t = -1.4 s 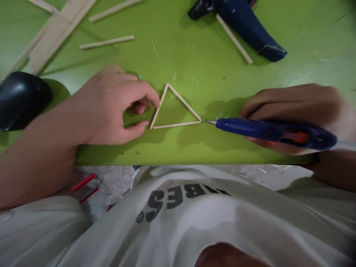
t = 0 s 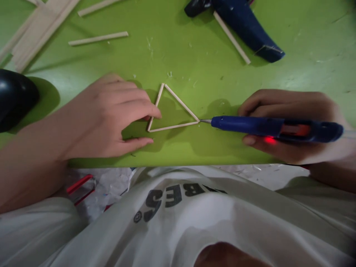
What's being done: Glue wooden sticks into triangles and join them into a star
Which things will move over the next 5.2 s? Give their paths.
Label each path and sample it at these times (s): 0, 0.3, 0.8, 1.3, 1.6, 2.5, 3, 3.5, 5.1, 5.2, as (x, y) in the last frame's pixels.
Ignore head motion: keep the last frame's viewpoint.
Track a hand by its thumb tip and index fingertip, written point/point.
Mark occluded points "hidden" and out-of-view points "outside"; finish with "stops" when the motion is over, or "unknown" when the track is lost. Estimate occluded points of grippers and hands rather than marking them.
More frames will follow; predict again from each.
blue hot glue gun: (274, 128) (273, 130) (273, 133) (272, 134) (272, 134) (271, 136) (272, 136) (278, 134) hidden hidden
left hand: (155, 135)/(161, 120) (156, 137)/(159, 119) (156, 137)/(161, 117) (155, 136)/(164, 115) (156, 138)/(163, 115) (153, 135)/(162, 116) (154, 137)/(163, 116) (155, 137)/(163, 117) (146, 113)/(148, 106) (135, 91)/(141, 90)

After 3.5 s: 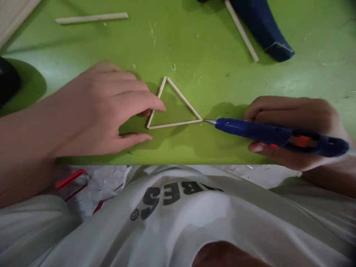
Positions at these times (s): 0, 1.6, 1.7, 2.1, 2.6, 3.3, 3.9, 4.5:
left hand: (154, 135)/(163, 113) (145, 108)/(148, 100) (134, 83)/(140, 83) (135, 75)/(139, 77) (146, 87)/(148, 89) (162, 103)/(175, 87) (167, 99)/(182, 76) (128, 48)/outside

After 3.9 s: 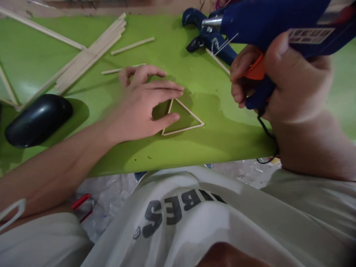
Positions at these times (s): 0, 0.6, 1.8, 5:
blue hot glue gun: (278, 31) (266, 45) (232, 85) (229, 91)
left hand: (175, 112)/(185, 95) (148, 83)/(147, 56) (167, 109)/(168, 109) (167, 109)/(166, 107)
right hand: (265, 29)/(248, 72) (253, 54)/(239, 84) (211, 100)/(212, 108) (205, 104)/(218, 114)

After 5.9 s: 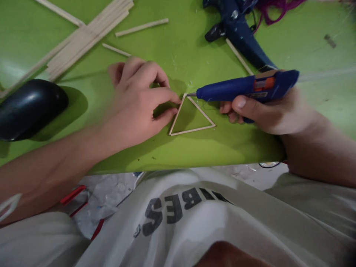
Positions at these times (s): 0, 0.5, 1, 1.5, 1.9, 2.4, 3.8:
blue hot glue gun: (251, 88) (257, 84) (254, 84) (250, 87) (247, 90) (256, 90) (237, 147)
left hand: (178, 107)/(177, 101) (179, 108)/(174, 102) (176, 107)/(176, 103) (177, 107)/(176, 103) (176, 108)/(175, 104) (175, 107)/(174, 102) (166, 119)/(159, 110)
right hand: (228, 102)/(225, 106) (237, 97)/(224, 103) (233, 96)/(225, 104) (230, 99)/(225, 109) (227, 104)/(225, 113) (240, 103)/(229, 106) (212, 162)/(239, 160)

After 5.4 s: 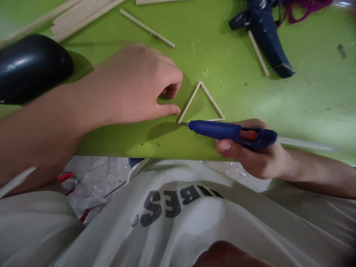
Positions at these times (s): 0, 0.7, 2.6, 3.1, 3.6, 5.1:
blue hot glue gun: (234, 133) (233, 134) (241, 139) (239, 139) (237, 139) (243, 137)
right hand: (213, 156)/(224, 153) (212, 153)/(233, 155) (218, 157)/(238, 157) unknown

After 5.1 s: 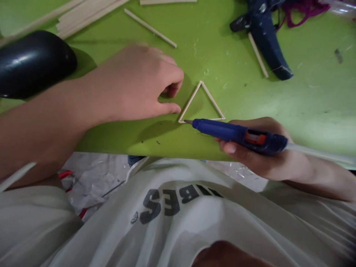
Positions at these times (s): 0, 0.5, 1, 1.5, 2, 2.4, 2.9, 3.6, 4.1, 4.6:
blue hot glue gun: (242, 136) (306, 112) (347, 97) (335, 102) (314, 107) (335, 102) stops
left hand: (176, 106)/(167, 98) (174, 108)/(166, 99) (175, 107)/(167, 95) (176, 106)/(165, 94) (176, 106)/(166, 94) (178, 104)/(173, 95) (185, 106)/(180, 102) (184, 105)/(181, 103) (186, 105)/(180, 102) (184, 103)/(184, 100)

